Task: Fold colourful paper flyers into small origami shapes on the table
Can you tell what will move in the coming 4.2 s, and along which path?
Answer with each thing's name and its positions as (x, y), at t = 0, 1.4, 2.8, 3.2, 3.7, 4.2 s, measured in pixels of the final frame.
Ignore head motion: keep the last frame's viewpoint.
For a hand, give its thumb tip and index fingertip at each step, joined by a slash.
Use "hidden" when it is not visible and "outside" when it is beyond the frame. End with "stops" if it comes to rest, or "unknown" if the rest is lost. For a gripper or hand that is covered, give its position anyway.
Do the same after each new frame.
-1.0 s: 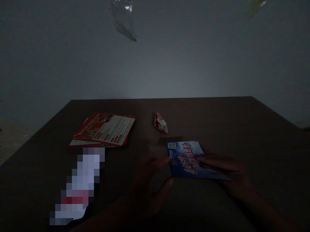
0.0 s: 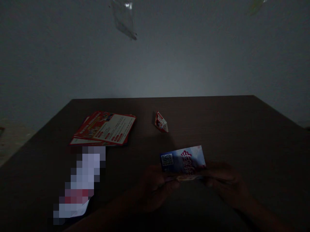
blue and multicoloured flyer: (184, 165) (177, 192) (178, 182) stops
left hand: (177, 183)/(189, 178) (178, 177)/(180, 182) (171, 168)/(176, 176) (171, 169)/(176, 176) (172, 171)/(178, 171) (171, 169)/(175, 173)
right hand: (205, 184)/(194, 181) (188, 184)/(194, 200) (189, 173)/(188, 166) stops

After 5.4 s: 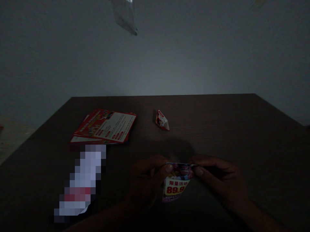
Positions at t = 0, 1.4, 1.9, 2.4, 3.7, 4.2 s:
left hand: (171, 166)/(176, 169) (169, 164)/(174, 169) (169, 164)/(173, 168) (168, 163)/(172, 167) (166, 159)/(168, 160) (164, 155)/(165, 157)
right hand: (194, 170)/(193, 166) (192, 171)/(191, 166) (191, 172)/(189, 166) (191, 171)/(188, 171) (188, 173)/(183, 180) (187, 176)/(179, 167)

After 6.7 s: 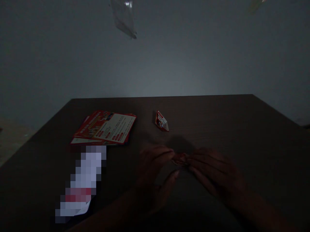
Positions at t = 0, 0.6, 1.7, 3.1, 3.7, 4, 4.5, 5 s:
blue and multicoloured flyer: (181, 159) (182, 168) (179, 175) (190, 194) (190, 193) (185, 174) (192, 177) (193, 176)
left hand: (173, 170)/(176, 156) (170, 163)/(174, 165) (166, 157)/(169, 161) (179, 170)/(180, 184) (181, 169)/(184, 181) (168, 157)/(174, 161) (183, 194)/(181, 157) (184, 189)/(183, 166)
right hand: (194, 169)/(187, 163) (196, 170)/(190, 171) (190, 167)/(184, 166) (188, 169)/(184, 177) (185, 167)/(182, 174) (189, 162)/(186, 156) (192, 159)/(189, 155) (192, 158)/(189, 154)

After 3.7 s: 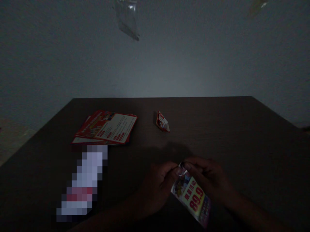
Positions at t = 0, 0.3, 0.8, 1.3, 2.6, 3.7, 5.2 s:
blue and multicoloured flyer: (191, 194) (186, 175) (192, 178) (194, 177) (186, 166) (175, 168) (184, 163)
left hand: (182, 170)/(184, 181) (169, 157)/(175, 162) (184, 195)/(182, 158) (185, 190)/(184, 167) (174, 167)/(172, 166) (164, 156)/(162, 146) (168, 176)/(175, 167)
right hand: (185, 168)/(182, 174) (190, 163)/(187, 157) (193, 160)/(190, 156) (192, 159)/(190, 155) (200, 158)/(188, 147) (189, 207)/(178, 171) (186, 182)/(178, 174)

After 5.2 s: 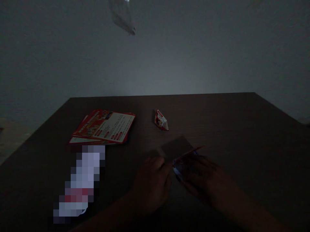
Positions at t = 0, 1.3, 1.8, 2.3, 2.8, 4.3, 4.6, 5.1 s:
blue and multicoloured flyer: (184, 161) (182, 153) (182, 153) (181, 152) (182, 153) (182, 151) stops
left hand: (167, 175)/(175, 166) (168, 169)/(173, 161) (192, 205)/(187, 171) (195, 206)/(185, 170) (194, 207)/(185, 168) (193, 206)/(181, 168) (192, 206)/(181, 167) (193, 203)/(180, 164)
right hand: (186, 181)/(178, 173) (188, 162)/(186, 167) (187, 160)/(188, 167) (187, 158)/(187, 163) (188, 158)/(185, 159) stops

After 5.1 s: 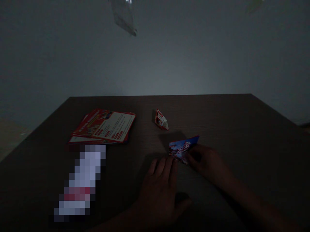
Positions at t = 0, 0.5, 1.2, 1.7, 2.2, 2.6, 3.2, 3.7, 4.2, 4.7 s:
left hand: (192, 200)/(179, 162) (191, 194)/(178, 161) (191, 195)/(178, 161) (190, 195)/(180, 161) (191, 194)/(179, 161) (192, 194)/(180, 161) (191, 194)/(180, 161) (191, 194)/(183, 162) (193, 191)/(184, 161) (190, 190)/(181, 162)
right hand: (188, 155)/(187, 157) (188, 155)/(187, 158) (189, 154)/(188, 157) (189, 155)/(186, 155) (187, 157)/(182, 156) (186, 157)/(180, 155) (185, 156)/(181, 159) (186, 155)/(184, 162) (186, 155)/(186, 163) (186, 156)/(182, 161)

